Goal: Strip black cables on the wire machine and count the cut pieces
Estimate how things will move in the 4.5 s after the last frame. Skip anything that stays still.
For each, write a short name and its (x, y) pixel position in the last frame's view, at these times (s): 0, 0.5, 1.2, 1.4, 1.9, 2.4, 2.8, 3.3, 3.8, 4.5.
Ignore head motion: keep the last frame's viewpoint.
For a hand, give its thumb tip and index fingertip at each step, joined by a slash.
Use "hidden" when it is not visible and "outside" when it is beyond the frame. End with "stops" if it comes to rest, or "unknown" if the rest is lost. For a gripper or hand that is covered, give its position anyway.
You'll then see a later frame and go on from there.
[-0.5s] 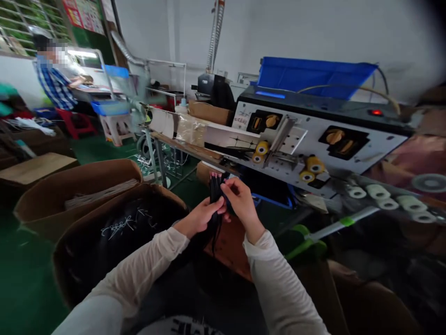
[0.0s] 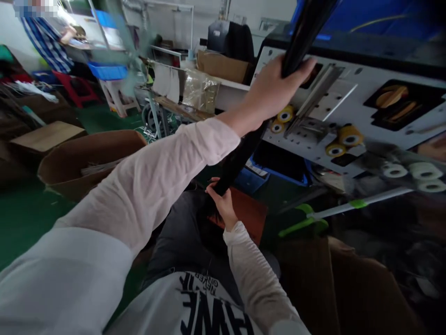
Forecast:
bundle of black cables: (261, 121) (298, 132) (269, 133) (262, 134) (204, 150) (194, 230) (215, 224) (218, 190) (258, 139) (267, 141)
left hand: (314, 64)/(302, 80) (318, 69)/(350, 69) (293, 102)/(286, 108) (283, 99)/(277, 106) (210, 112)/(208, 121) (149, 189)/(152, 192) (247, 223)/(248, 214) (241, 172)/(237, 174) unknown
right hand: (209, 188)/(213, 180) (231, 196)/(232, 196) (242, 200)/(242, 205) (244, 201)/(243, 204) (244, 205)/(243, 202) (250, 224)/(251, 226) (246, 215)/(246, 219) (229, 190)/(236, 173) (207, 187)/(208, 188) (244, 199)/(243, 201)

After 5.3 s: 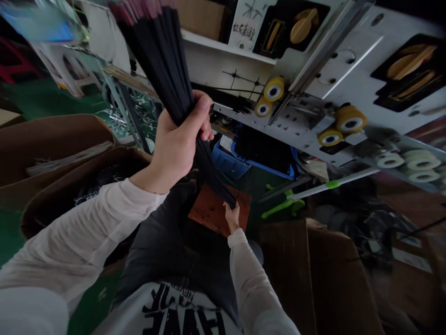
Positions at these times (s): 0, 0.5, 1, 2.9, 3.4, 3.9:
bundle of black cables: (195, 135) (155, 148) (170, 255) hidden hidden (79, 222)
left hand: (212, 100)/(210, 108) (126, 103)/(122, 107) unknown
right hand: (226, 202)/(227, 202) (230, 200)/(229, 203) (231, 235)/(231, 234) (80, 57)/(91, 46) outside/(170, 3) (118, 119)/(128, 118)

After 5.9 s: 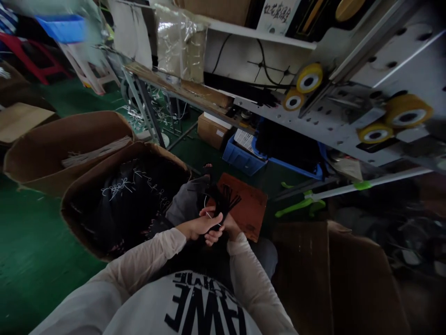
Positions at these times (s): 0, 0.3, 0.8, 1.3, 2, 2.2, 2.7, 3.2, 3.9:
bundle of black cables: (220, 212) (223, 221) (225, 231) (201, 213) (223, 214) stops
white tie string: hidden (223, 226) (214, 213) (237, 216) (241, 216) (249, 225) (234, 226) (229, 218) (229, 223)
left hand: (225, 215)/(220, 230) (229, 237)/(220, 232) (217, 230)/(211, 227) (219, 229)/(230, 211) (224, 218)/(222, 224) (224, 221)/(224, 221) (206, 209)/(207, 210) (223, 218)/(226, 217) (222, 221)/(223, 222)

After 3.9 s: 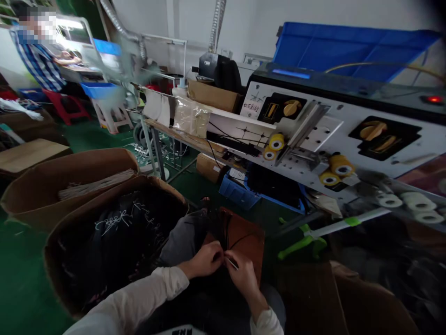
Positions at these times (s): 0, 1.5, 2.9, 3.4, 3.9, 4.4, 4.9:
bundle of black cables: (217, 240) (171, 247) (102, 225) (98, 229) (95, 232) (91, 234) (91, 234)
white tie string: (229, 260) (197, 232) (93, 226) stops
bunch of black cables with stripped ends: hidden hidden (244, 163) (224, 138) (228, 137) (230, 231) (195, 211)
left hand: (221, 258)/(222, 260) (175, 280)/(174, 269) (152, 196)/(148, 187) (206, 152)/(208, 143) (220, 145)/(220, 147) (230, 206)/(236, 206) (188, 198)/(195, 200)
right hand: (227, 260)/(223, 258) (195, 216)/(196, 213) (259, 168)/(254, 165) unknown

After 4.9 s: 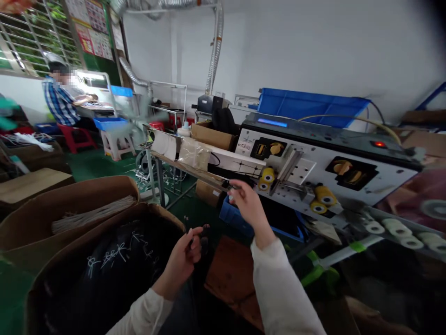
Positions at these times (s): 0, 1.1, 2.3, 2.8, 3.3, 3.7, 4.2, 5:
bunch of black cables with stripped ends: (201, 244) (202, 244) (181, 246) (173, 247) (210, 246) (234, 266) (227, 265) (218, 262)
left hand: (194, 230)/(201, 232) (207, 235)/(212, 239) (185, 237)/(190, 243) (180, 237)/(185, 240) (203, 227)/(223, 233) (228, 251)/(240, 254) (242, 279)/(244, 280) (230, 267)/(234, 275)
right hand: (230, 193)/(228, 185) (211, 246)/(209, 250) (251, 179)/(248, 178) unknown

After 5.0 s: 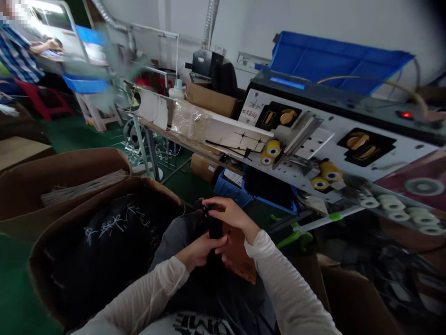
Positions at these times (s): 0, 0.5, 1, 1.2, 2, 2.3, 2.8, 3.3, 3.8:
bunch of black cables with stripped ends: (215, 233) (190, 232) (181, 233) (179, 229) (195, 234) (196, 235) (195, 232) (197, 231) (204, 228)
left hand: (227, 237)/(229, 243) (199, 226)/(204, 234) (192, 231)/(198, 238) (192, 231)/(197, 239) (206, 220)/(209, 226) (206, 224)/(215, 227) (205, 225)/(211, 227) (208, 226)/(212, 228) (216, 229)/(221, 232)
right hand: (209, 214)/(203, 201) (243, 157)/(244, 157) (250, 150)/(247, 151) (249, 149)/(248, 148) (217, 218)/(213, 217) (205, 201)/(202, 200) (207, 200)/(204, 197) (208, 201)/(208, 201) (214, 196)/(215, 182)

